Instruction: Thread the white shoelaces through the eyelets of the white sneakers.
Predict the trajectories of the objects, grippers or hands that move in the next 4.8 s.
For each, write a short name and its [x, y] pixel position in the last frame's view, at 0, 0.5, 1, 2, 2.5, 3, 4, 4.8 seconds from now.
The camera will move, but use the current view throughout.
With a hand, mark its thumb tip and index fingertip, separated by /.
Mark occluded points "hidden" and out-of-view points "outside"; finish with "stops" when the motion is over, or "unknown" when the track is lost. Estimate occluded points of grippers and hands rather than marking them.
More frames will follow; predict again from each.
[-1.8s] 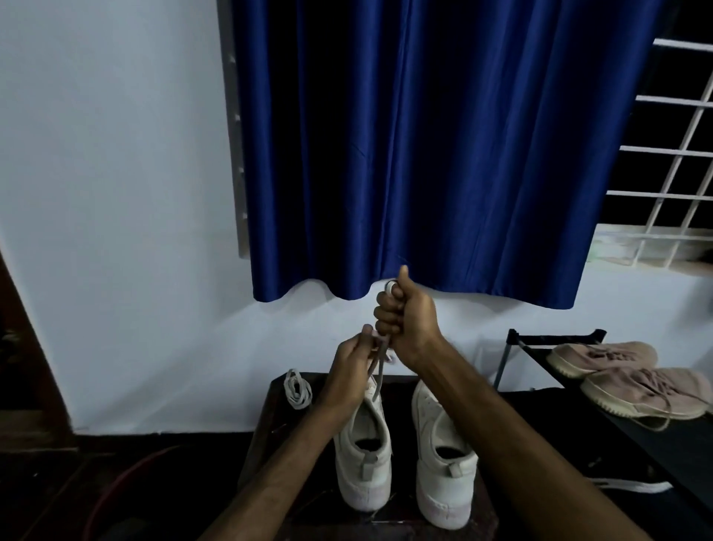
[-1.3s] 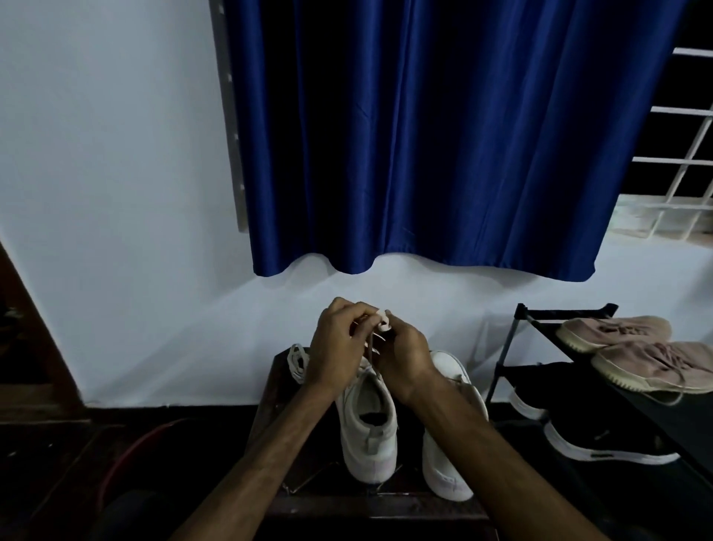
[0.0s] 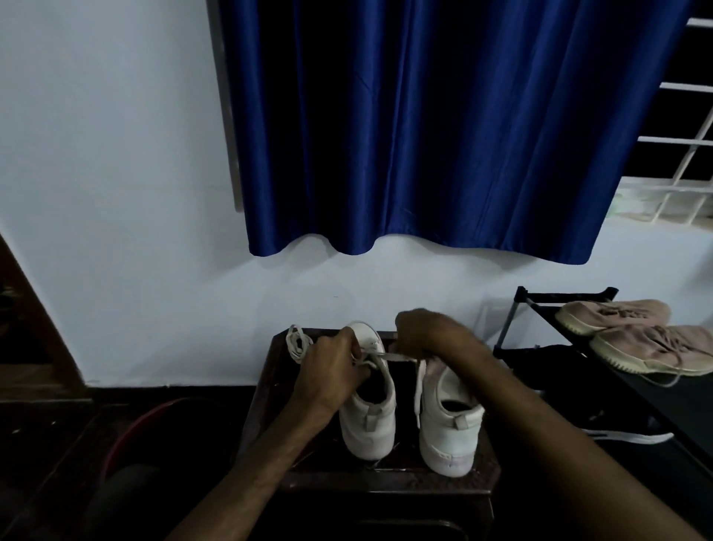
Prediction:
white sneaker: [369, 396] [366, 400] [368, 402] [368, 400] [367, 398] [365, 404] [358, 392] [311, 385]
white shoelace: [384, 357] [354, 365] [362, 372] [361, 374] [358, 365] [354, 362] [354, 351] [312, 342]
white shoelace: [297, 342] [297, 342] [297, 342] [297, 342] [297, 342] [297, 342] [303, 347] [271, 329]
left hand: [368, 360]/[358, 349] [360, 355]/[354, 346] [361, 361]/[355, 346] [365, 360]/[354, 348] [355, 362]/[352, 351] [363, 358]/[354, 350] [304, 343]/[306, 334] [280, 321]/[287, 312]
right hand: [391, 344]/[402, 336] [376, 371]/[365, 366] [383, 384]/[370, 381] [368, 364]/[392, 375] [390, 371]/[372, 377] [365, 381]/[367, 367] [365, 384]/[373, 386] [308, 362]/[312, 339]

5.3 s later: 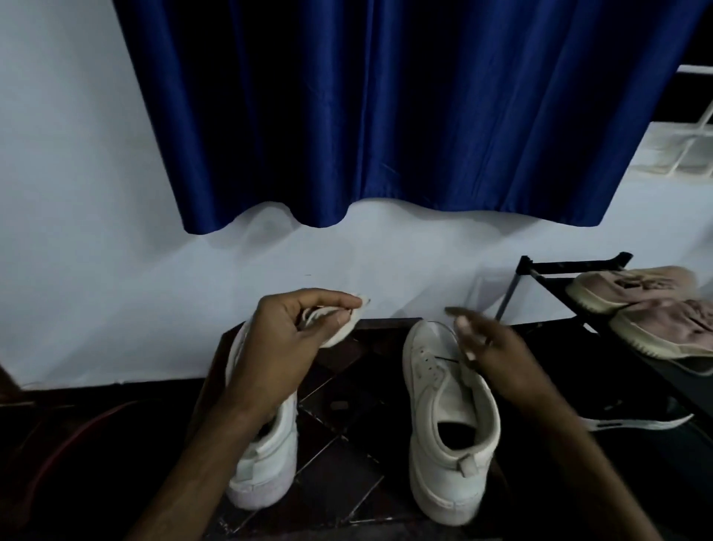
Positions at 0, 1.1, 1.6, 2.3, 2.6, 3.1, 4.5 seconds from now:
white sneaker: [450, 418] [450, 418] [450, 418] [450, 418] [450, 418] [384, 428] [379, 438]
white shoelace: [332, 325] [371, 328] [375, 319] [388, 326] [394, 328] [403, 328] [416, 332]
left hand: [347, 316]/[358, 304] [344, 302]/[355, 306] [335, 293]/[328, 291] [336, 305]/[326, 308] [343, 340]/[334, 335] [394, 367]/[393, 366] [399, 364]/[402, 370]
right hand: [456, 322]/[443, 313] [393, 323]/[384, 318] [388, 314]/[385, 302] [419, 339]/[421, 325] [437, 355]/[424, 343] [425, 360]/[426, 359] [408, 365]/[413, 372]

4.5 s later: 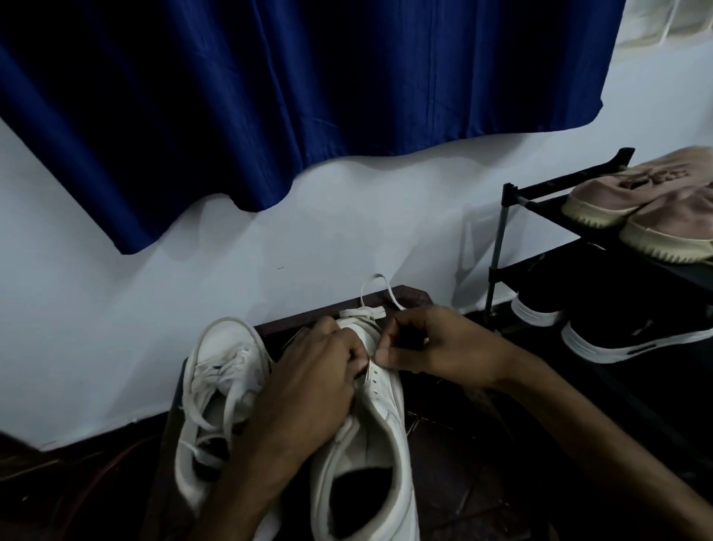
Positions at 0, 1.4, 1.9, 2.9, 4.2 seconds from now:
white sneaker: [365, 441] [354, 444] [359, 447] [372, 432] [380, 429]
white shoelace: [370, 312] [319, 343] [310, 356] [317, 367] [297, 351]
left hand: [364, 354]/[368, 360] [291, 384]/[300, 341] [300, 379]/[307, 339] [307, 357]/[310, 358] [287, 330]/[290, 347]
right hand: [373, 353]/[382, 358] [324, 366]/[326, 367] [305, 375]/[313, 375] [334, 331]/[330, 345] [372, 330]/[340, 336]

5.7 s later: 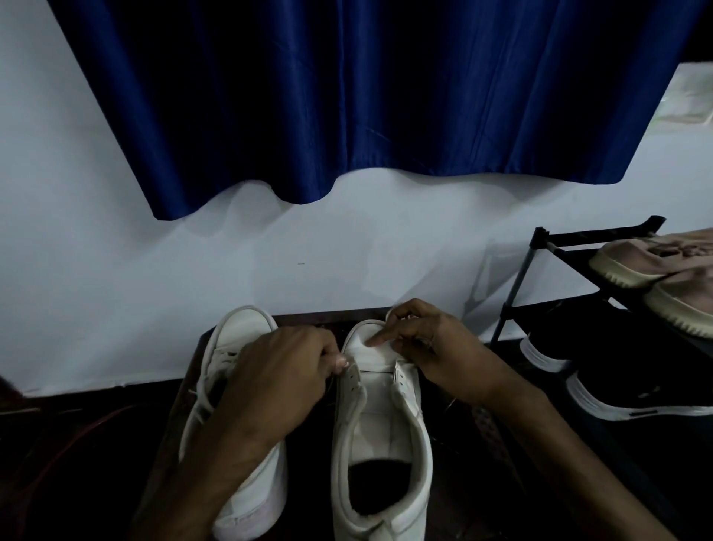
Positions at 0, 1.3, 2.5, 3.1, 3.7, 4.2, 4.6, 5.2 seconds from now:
white sneaker: [381, 433] [383, 433] [382, 432] [382, 432] [382, 432] [382, 432] [356, 429] [370, 435]
white shoelace: [346, 364] [313, 326] [409, 368] [414, 366] [412, 368] [410, 369] [359, 358] [395, 371]
left hand: [351, 350]/[338, 357] [246, 257]/[247, 218] [354, 359]/[341, 359] [313, 337]/[317, 333] [311, 332]/[311, 328] [351, 359]/[345, 355] [285, 305]/[279, 303] [345, 341]/[325, 351]
right hand: [394, 343]/[368, 341] [394, 344]/[369, 340] [440, 361]/[418, 360] [453, 334]/[455, 328] [442, 335]/[439, 325] [400, 343]/[381, 332] [405, 350]/[391, 335] [401, 314]/[385, 307]

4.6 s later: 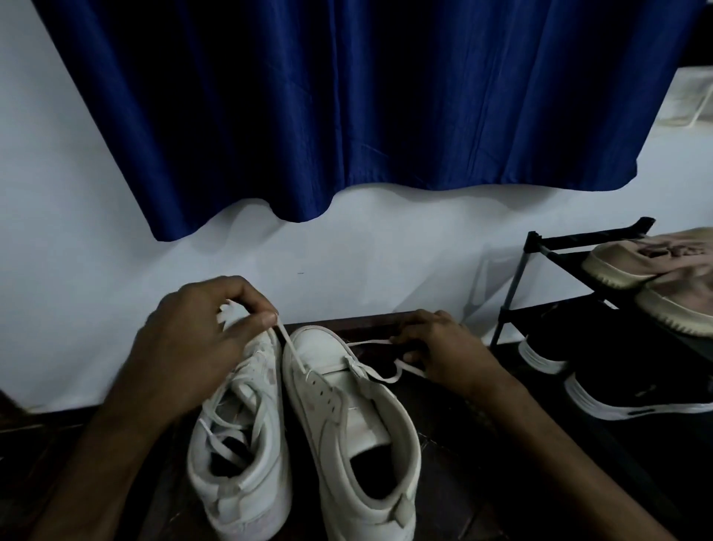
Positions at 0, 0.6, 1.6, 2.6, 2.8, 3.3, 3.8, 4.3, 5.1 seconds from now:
white sneaker: [354, 433] [370, 441] stops
white shoelace: [356, 364] [392, 376] [376, 382] hidden hidden hidden [405, 442] [426, 401] outside
left hand: [283, 314]/[277, 312] [343, 348]/[323, 358] [255, 155]/[289, 163] unknown
right hand: [402, 355]/[388, 340] [397, 320]/[381, 313] [450, 281]/[450, 269] unknown

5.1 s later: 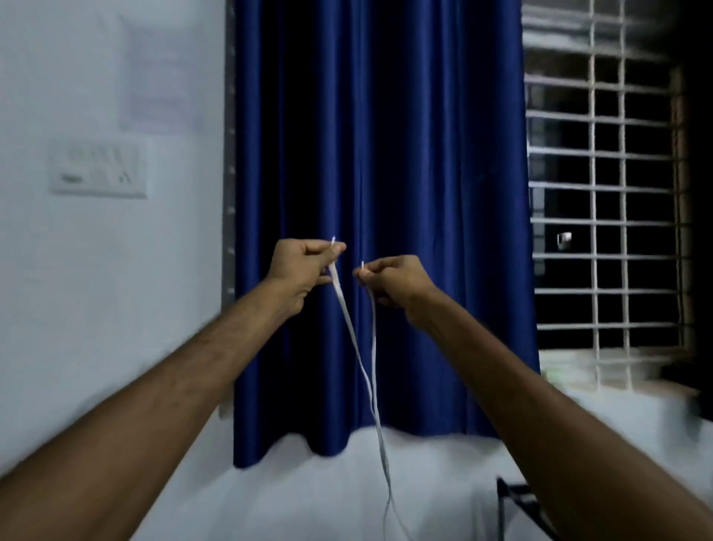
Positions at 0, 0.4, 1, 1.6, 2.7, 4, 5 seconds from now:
white shoelace: [370, 385] [368, 284] [373, 290] [376, 294] outside outside outside
left hand: [342, 249]/[343, 248] [362, 161]/[354, 158] [371, 152]/[348, 141] [380, 150]/[354, 143] outside/[357, 540] outside outside
right hand: [357, 272]/[356, 279] [365, 156]/[365, 157] [371, 157]/[372, 151] [376, 155]/[377, 149] outside outside outside

